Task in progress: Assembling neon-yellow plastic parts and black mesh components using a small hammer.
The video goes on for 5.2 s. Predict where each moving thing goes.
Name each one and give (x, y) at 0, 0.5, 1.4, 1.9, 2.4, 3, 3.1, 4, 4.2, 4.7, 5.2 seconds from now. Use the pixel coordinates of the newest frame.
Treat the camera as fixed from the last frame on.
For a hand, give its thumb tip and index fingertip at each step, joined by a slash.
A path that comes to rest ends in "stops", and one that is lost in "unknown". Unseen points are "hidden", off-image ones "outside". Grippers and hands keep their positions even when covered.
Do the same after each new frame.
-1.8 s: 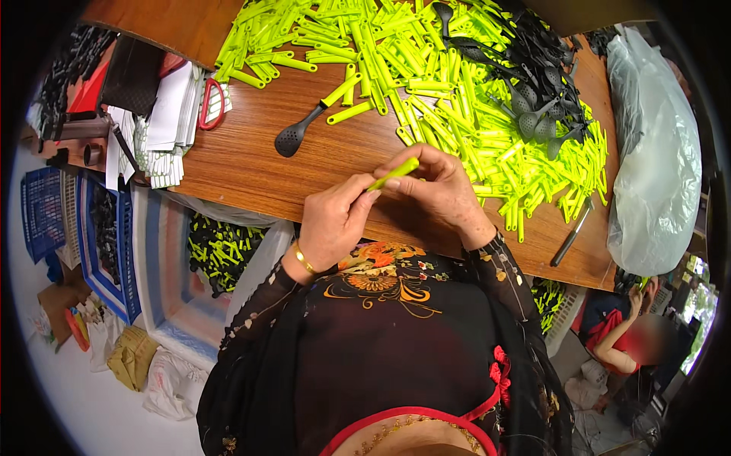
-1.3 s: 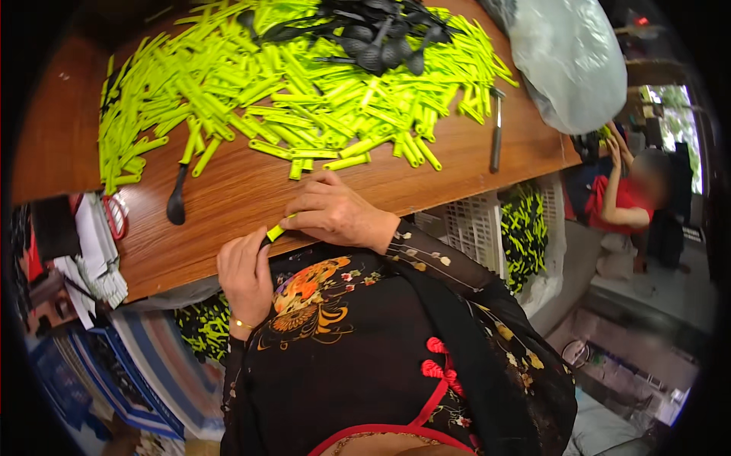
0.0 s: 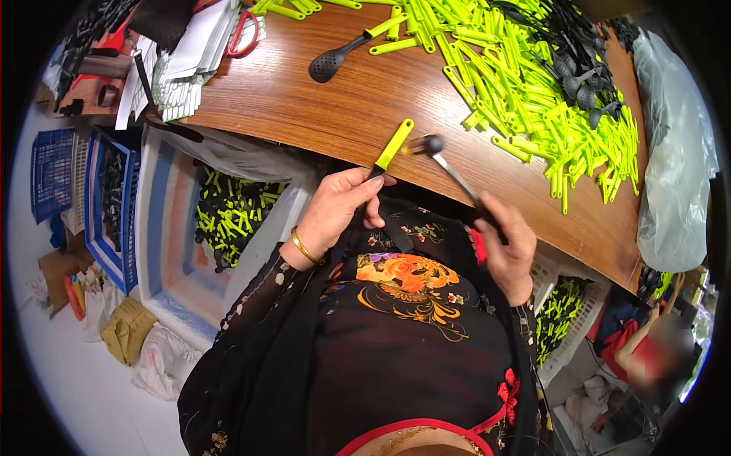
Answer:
small metal hammer with black grip: (457, 179) (421, 178) (434, 153) (466, 126) (479, 140) stops
black slotted spoon with yellow handle: (378, 170) (377, 171) (373, 168) (268, 61) stops
black slotted spoon with yellow handle: (353, 46) (353, 46) (353, 46) (353, 46) (350, 41) (371, 108) (377, 112) (408, 135) (408, 133) (410, 128) (394, 191)
neon-yellow plastic handle half: (395, 144) (398, 133) (386, 144) (273, 38) (272, 28) stops
neon-yellow plastic handle half: hidden hidden hidden hidden hidden (459, 50) (450, 49) (460, 96) (449, 104) (433, 101) (425, 171)
left hand: (378, 178)/(391, 183) (380, 175)/(392, 185) (375, 174)/(387, 185) (284, 77)/(268, 54) (349, 48)/(350, 32) (363, 107)/(373, 92) (370, 109)/(380, 93) (410, 140)/(419, 115) (413, 139)/(419, 109) (414, 135)/(419, 122) (383, 194)/(406, 191)
right hand: (488, 218)/(495, 192) (464, 215)/(458, 189) (470, 194)/(469, 167) (477, 179)/(482, 151) (497, 137)/(498, 122) (463, 53)/(463, 43) (462, 51)/(459, 42) (448, 107)/(443, 94) (449, 108)/(452, 87) (424, 110)/(444, 80) (425, 166)/(424, 156)

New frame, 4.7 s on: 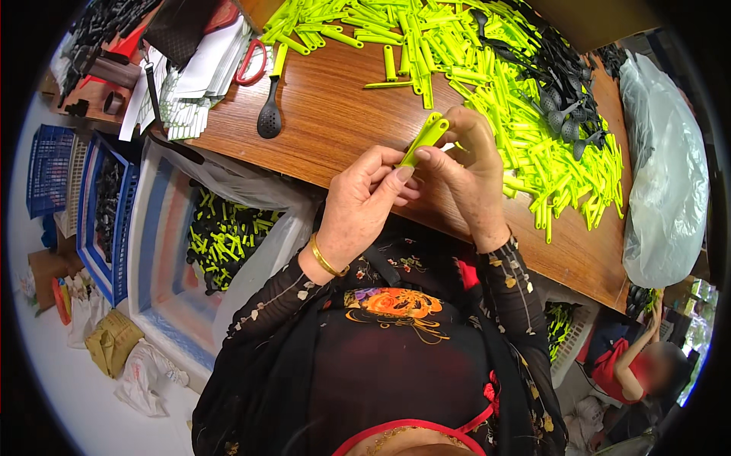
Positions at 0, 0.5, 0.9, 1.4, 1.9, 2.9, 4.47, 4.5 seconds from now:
small metal hammer with black grip: (455, 154) (455, 154) (455, 154) (438, 175) (393, 194) (416, 159) (380, 158) (384, 157)
black slotted spoon with yellow handle: (404, 166) (389, 226) (363, 220) (358, 203) (354, 202) (355, 202) (333, 204) (334, 204)
neon-yellow plastic handle half: (426, 141) (417, 207) (377, 195) (369, 172) (368, 166) (366, 172) (345, 175) (345, 174)
left hand: (407, 173)/(412, 160) (378, 228)/(399, 225) (363, 227)/(372, 220) (362, 206)/(370, 212) (359, 205)/(370, 212) (361, 205)/(371, 212) (341, 208)/(350, 208) (341, 207)/(350, 208)
right hand: (417, 150)/(437, 121) (417, 203)/(416, 193) (395, 207)/(386, 197) (458, 207)/(464, 194) (445, 210)/(431, 191) (447, 194)/(438, 168) (428, 184)/(409, 163) (428, 184)/(411, 163)

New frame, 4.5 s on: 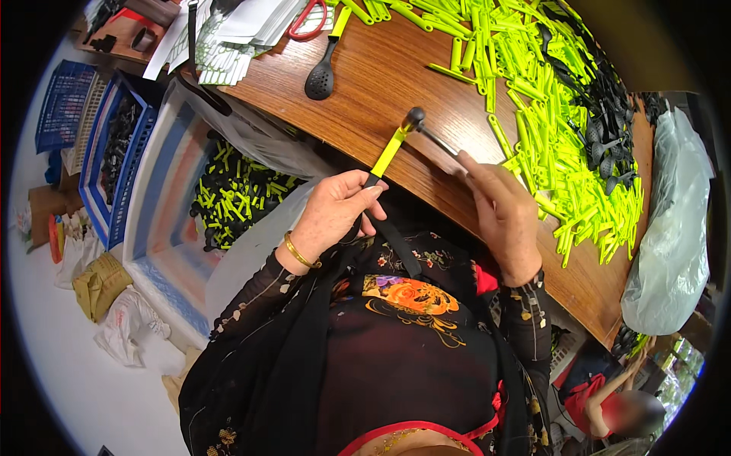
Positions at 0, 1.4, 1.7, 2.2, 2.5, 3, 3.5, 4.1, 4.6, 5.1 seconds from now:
small metal hammer with black grip: (442, 146) (465, 147) (465, 144) (475, 147) (565, 184) (371, 139) (383, 117) (610, 254) (605, 262) (600, 269)
black slotted spoon with yellow handle: (371, 181) (327, 51) (332, 37) (317, 41) (328, 49) (333, 168) (328, 160) (327, 55) (316, 39) (326, 70)
neon-yellow plastic handle half: (388, 153) (335, 17) (341, 20) (335, 24) (350, 28) (339, 145) (340, 135) (332, 42) (328, 37) (325, 34)
left hand: (379, 186)/(386, 188) (342, 81)/(332, 63) (333, 52)/(331, 35) (315, 48)/(317, 34) (310, 55)/(315, 48) (330, 164)/(339, 155) (325, 159)/(332, 150) (385, 91)/(389, 57) (328, 52)/(340, 37) (462, 151)/(473, 129)
right hand: (475, 183)/(465, 158) (470, 188)/(473, 155) (468, 188)/(472, 155) (478, 191)/(482, 158) (544, 224)/(557, 197) (429, 176)/(406, 147) (434, 165)/(413, 129) (589, 265)/(606, 255) (608, 238)/(621, 230) (603, 198)/(597, 189)

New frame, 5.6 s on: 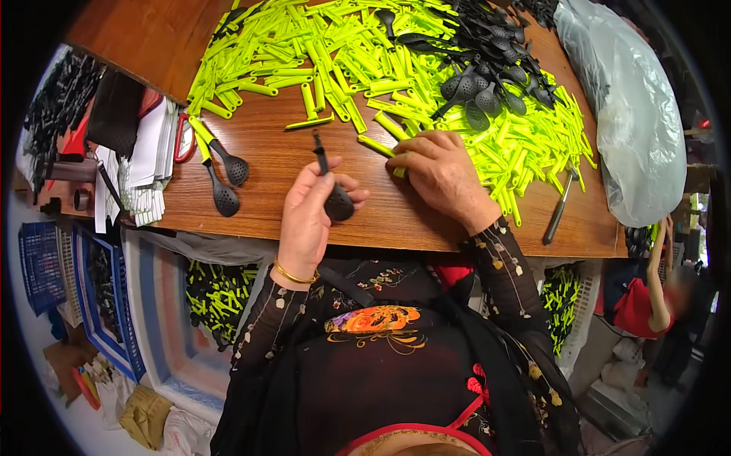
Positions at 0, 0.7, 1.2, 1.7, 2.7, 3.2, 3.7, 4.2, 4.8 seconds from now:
small metal hammer with black grip: (560, 206) (560, 206) (560, 206) (560, 206) (560, 206) (560, 206) (560, 206) (560, 206) (574, 199)
black slotted spoon, yellow-handled: (329, 182) (367, 192) (370, 196) (375, 206) (339, 218) (347, 220) (337, 232) (325, 225) (329, 226)
neon-yellow plastic handle half: (400, 169) (408, 151) (399, 179) (384, 199) (339, 178) hidden hidden hidden hidden
neon-yellow plastic handle half: hidden hidden hidden hidden (377, 159) (354, 189) (353, 210) (340, 212) (351, 207)
left hand: (326, 172)/(338, 159) (373, 193)/(379, 170) (370, 203)/(375, 182) (368, 219)/(374, 193) (344, 213)/(349, 195) (353, 217)/(361, 207) (339, 236)/(346, 226) (309, 231)/(319, 215) (317, 245)/(325, 227)
right hand: (415, 168)/(396, 158) (412, 139)/(396, 124) (402, 179)/(399, 170) (399, 196)/(388, 187) (383, 162)/(368, 136) (362, 186)/(346, 157) (357, 214)/(353, 202) (362, 221)/(355, 212) (566, 216)/(573, 206)

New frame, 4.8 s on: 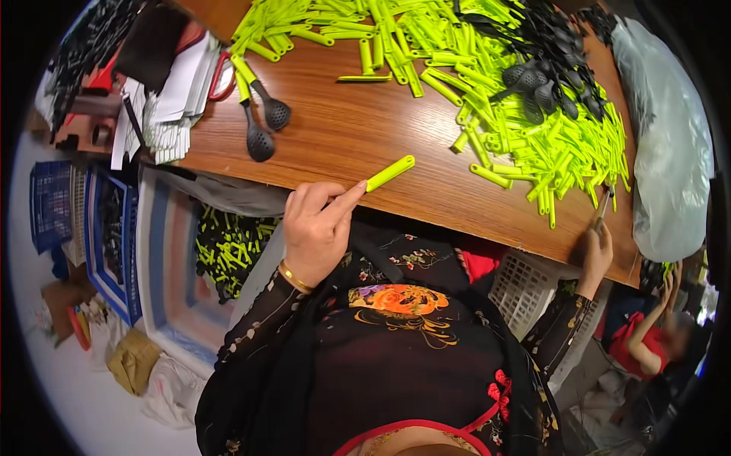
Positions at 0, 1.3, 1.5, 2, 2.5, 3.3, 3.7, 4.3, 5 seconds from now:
small metal hammer with black grip: (602, 214) (441, 186) (475, 192) (449, 180) (383, 211) (434, 172) (399, 189) (362, 195) (534, 138)
black slotted spoon, yellow-handled: (363, 189) (366, 185) (366, 183) (357, 185) (342, 208) (344, 206) (324, 185) (323, 195) (275, 134)
neon-yellow plastic handle half: (391, 173) (389, 173) (395, 168) (386, 170) (360, 169) (373, 182) (342, 152) (347, 156) (289, 103)
left hand: (347, 208)/(359, 189) (348, 205)/(361, 186) (348, 205)/(361, 184) (338, 204)/(345, 184) (336, 218)/(347, 217) (332, 218)/(340, 205) (316, 195)/(310, 189) (319, 204)/(318, 205) (275, 154)/(256, 132)
right hand: (592, 229)/(600, 222) (475, 228)/(470, 204) (481, 229)/(484, 207) (471, 224)/(472, 199) (434, 242)/(426, 221) (462, 213)/(458, 188) (434, 229)/(429, 203) (415, 222)/(405, 197) (538, 194)/(546, 168)

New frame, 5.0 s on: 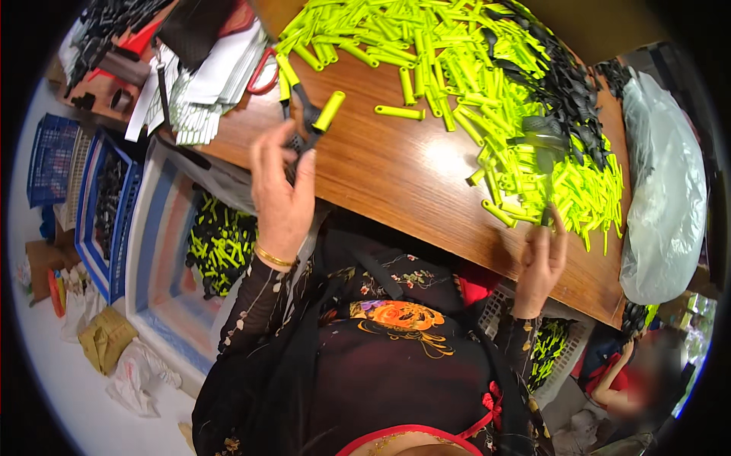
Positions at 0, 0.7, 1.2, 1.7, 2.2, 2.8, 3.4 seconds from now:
small metal hammer with black grip: (546, 182) (590, 236) stops
black slotted spoon, yellow-handled: (312, 138) (303, 115) stops
black slotted spoon head: hidden hidden (443, 160) (391, 157) (406, 156) stops
neon-yellow plastic handle half: (329, 111) (314, 77) stops
neon-yellow plastic handle half: (400, 112) (400, 112) (400, 112) (399, 115) (434, 107) (424, 118) (441, 113)
left hand: (312, 157)/(297, 132) (409, 172)/(418, 148) (412, 152)/(440, 157) (393, 148)/(396, 127) (409, 155)/(420, 141) (412, 162)/(422, 146) (411, 163)/(421, 147)
right hand: (542, 232)/(551, 210) (567, 203)/(578, 188) (464, 182)/(467, 170) (418, 112)/(413, 105) (421, 124)/(421, 107) (421, 122)/(418, 118) (431, 125)/(436, 112)

